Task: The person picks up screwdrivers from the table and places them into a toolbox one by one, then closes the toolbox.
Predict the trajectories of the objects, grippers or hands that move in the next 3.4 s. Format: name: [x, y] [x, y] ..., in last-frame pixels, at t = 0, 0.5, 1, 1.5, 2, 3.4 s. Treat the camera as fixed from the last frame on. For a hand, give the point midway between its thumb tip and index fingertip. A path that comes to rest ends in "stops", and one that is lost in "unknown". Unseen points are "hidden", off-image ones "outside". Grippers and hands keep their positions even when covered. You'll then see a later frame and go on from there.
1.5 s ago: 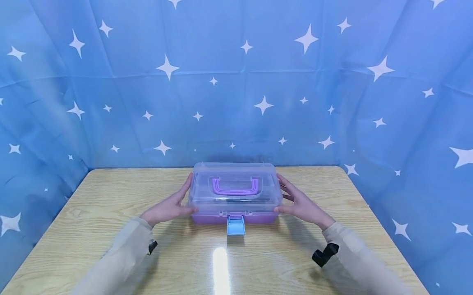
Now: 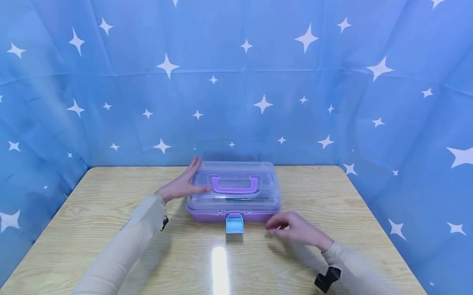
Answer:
right hand: [273, 231] [251, 230] [248, 231] [248, 222] [246, 221] [242, 220]

